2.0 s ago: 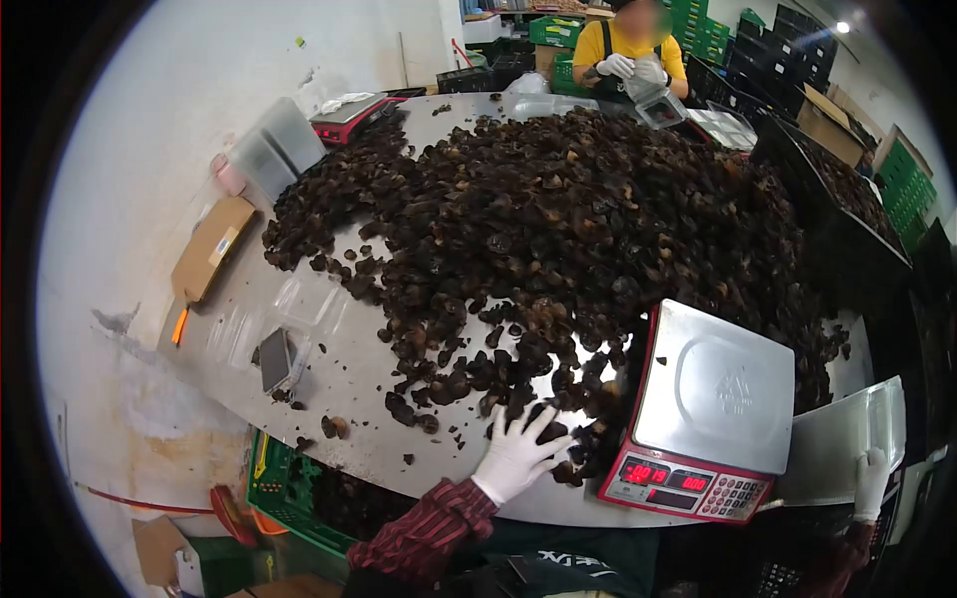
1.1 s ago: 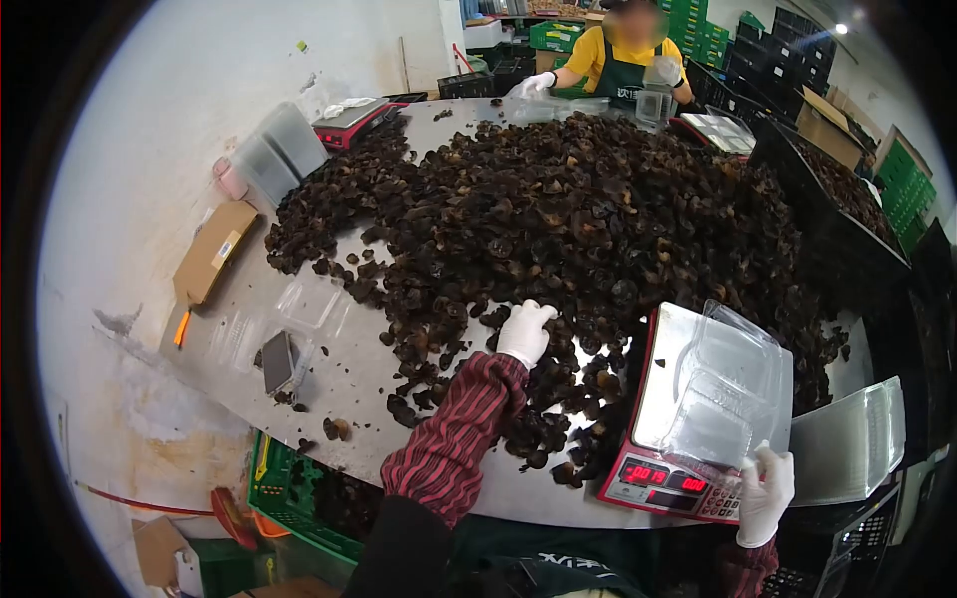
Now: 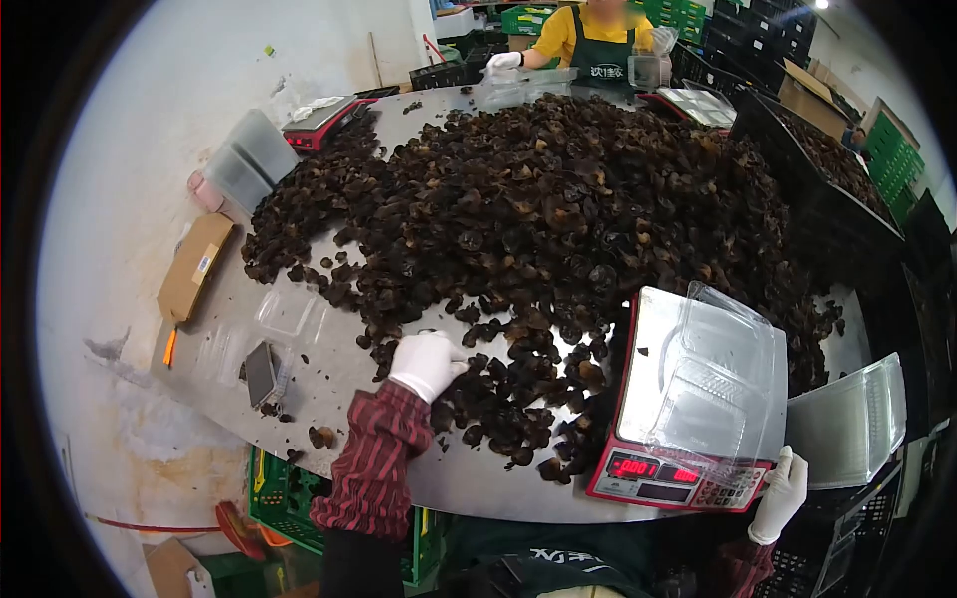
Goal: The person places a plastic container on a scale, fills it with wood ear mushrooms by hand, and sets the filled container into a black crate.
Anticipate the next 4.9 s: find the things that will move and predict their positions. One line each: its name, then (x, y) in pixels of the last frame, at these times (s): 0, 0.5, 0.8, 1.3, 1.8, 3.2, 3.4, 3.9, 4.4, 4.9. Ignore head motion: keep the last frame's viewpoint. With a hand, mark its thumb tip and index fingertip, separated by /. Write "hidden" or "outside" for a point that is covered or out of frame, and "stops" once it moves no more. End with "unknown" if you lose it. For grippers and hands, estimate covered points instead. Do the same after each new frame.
left hand: (462, 370)/(458, 359) (495, 301)/(502, 291) (462, 273)/(463, 268) (453, 299)/(455, 280) (444, 308)/(445, 300) (543, 422)/(535, 380) (570, 451)/(572, 421) (503, 355)/(501, 350) (317, 444)/(307, 420) (531, 422)/(524, 386)
right hand: (786, 453)/(781, 458) (785, 445)/(779, 452) (790, 445)/(783, 450) (786, 443)/(778, 452) (787, 451)/(779, 455) (754, 444)/(752, 447) (754, 443)/(751, 446) (762, 444)/(755, 449) stops

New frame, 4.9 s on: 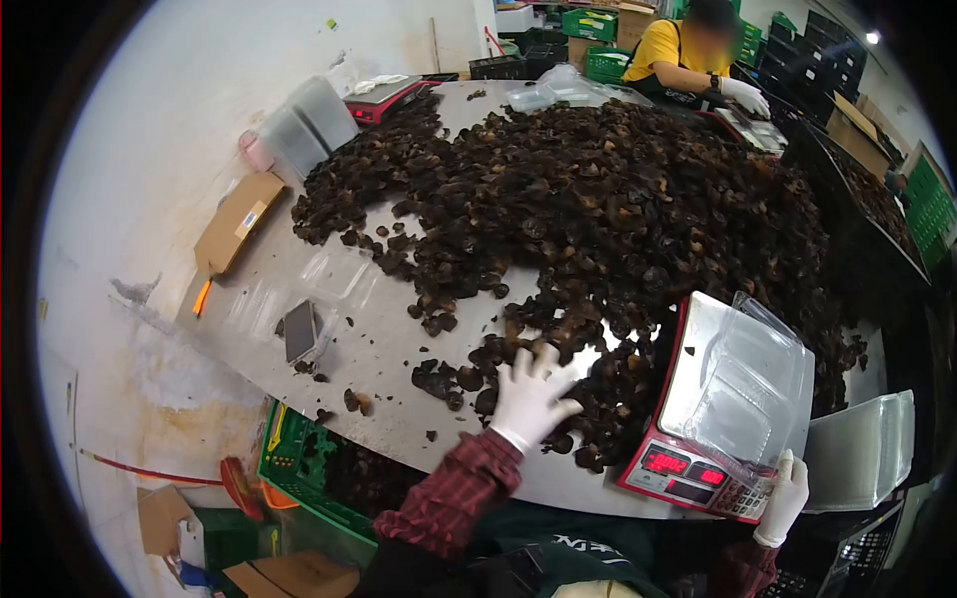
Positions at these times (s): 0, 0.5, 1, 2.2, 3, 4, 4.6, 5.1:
clear plastic clamshell container: (748, 389) (745, 388) (750, 390) (717, 381) (716, 370) (719, 381) stops
handful of wood ear mushrooms: hidden hidden (560, 392) (731, 417) stops
left hand: (576, 407)/(574, 371) (443, 386)/(438, 367) (588, 440)/(593, 409) (599, 402)/(605, 355) (723, 438)/(752, 408) (589, 382)/(595, 369) (684, 401)/(690, 369) (568, 410)/(577, 387)
right hand: (788, 452)/(781, 458) (787, 453)/(779, 458) (776, 447)/(768, 455) (771, 438)/(761, 445) (756, 429)/(757, 430) (775, 447)/(770, 447) stops

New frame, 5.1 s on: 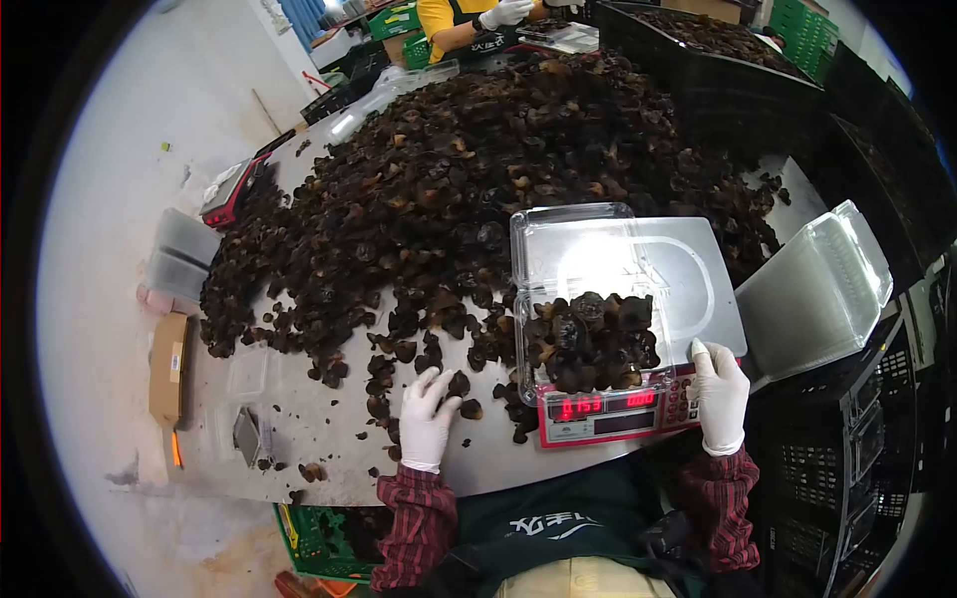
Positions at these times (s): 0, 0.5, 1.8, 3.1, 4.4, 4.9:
clear plastic clamshell container: (586, 306) (586, 306) (586, 306) (591, 345) (912, 490) (882, 494)
handful of wood ear mushrooms: (591, 341) (591, 341) (591, 341) (597, 342) (911, 491) (880, 496)
left hand: (456, 400)/(452, 377) (457, 369)/(468, 349) (473, 327)/(474, 308) (528, 389)/(519, 347) (516, 403)/(511, 373) unknown
right hand: (696, 348)/(693, 348) (695, 355)/(693, 352) (713, 344)/(684, 374) (682, 368)/(664, 391) (898, 497)/(891, 503) unknown

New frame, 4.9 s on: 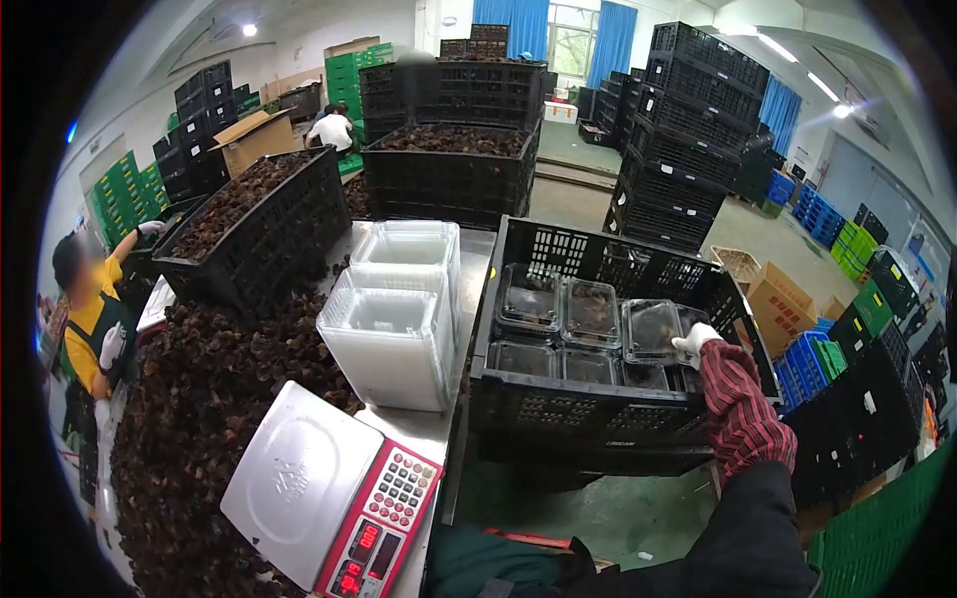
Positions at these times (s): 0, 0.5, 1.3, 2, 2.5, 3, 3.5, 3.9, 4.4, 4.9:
clear plastic clamshell container: (658, 300) (648, 326) hidden hidden hidden hidden hidden hidden hidden hidden
handful of wood ear mushrooms: (659, 302) (649, 328) hidden hidden hidden hidden hidden hidden hidden hidden

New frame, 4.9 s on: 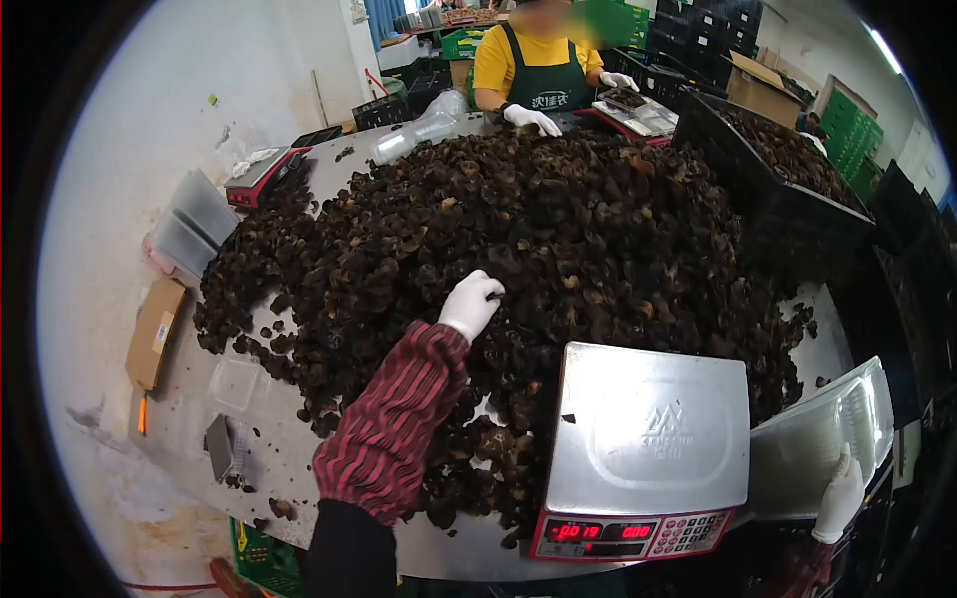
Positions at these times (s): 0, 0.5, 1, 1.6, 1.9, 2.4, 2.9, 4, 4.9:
clear plastic clamshell container: (819, 446) (819, 449) (871, 400) (660, 428) (640, 439) stops
handful of wood ear mushrooms: hidden hidden (473, 458) (637, 450) (629, 467) stops
left hand: (492, 304)/(494, 291) (493, 495)/(515, 461) (472, 482)/(478, 473) (631, 498)/(660, 480) (464, 462)/(467, 436) (409, 452)/(411, 443) (443, 460)/(440, 449) (398, 473)/(392, 468) (280, 522)/(275, 516)
right hand: (847, 451)/(841, 467) (839, 464)/(840, 471) (813, 495)/(812, 494) (615, 528)/(638, 528) (703, 508)/(706, 511) (732, 503)/(719, 518) (733, 505)/(720, 520) (746, 505)/(730, 520) (745, 498)/(729, 512)

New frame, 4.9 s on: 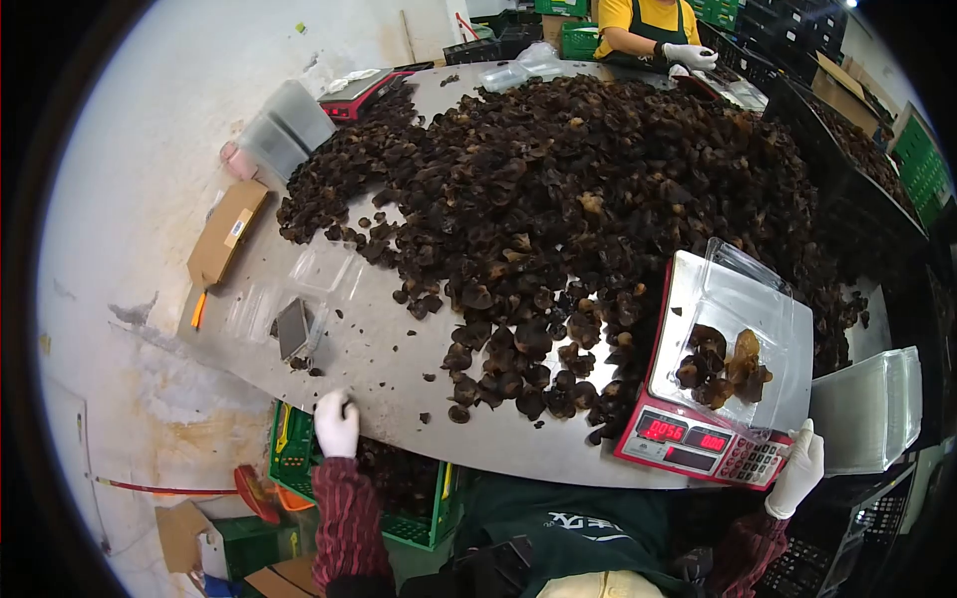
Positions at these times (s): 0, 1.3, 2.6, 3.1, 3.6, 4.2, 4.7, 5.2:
left hand: (346, 406)/(343, 399) (556, 348)/(565, 315) (694, 347)/(715, 329) (641, 370)/(651, 329) (474, 374)/(478, 354) (484, 393)/(480, 351) (508, 341)/(503, 329) (735, 397)/(769, 364)
right hand: (808, 425)/(793, 438) (802, 423)/(789, 435) (767, 402)/(762, 401) (773, 395)/(765, 398) (794, 400)/(783, 401) (801, 411)/(791, 410) (784, 412)/(780, 410) (768, 397)/(772, 393)

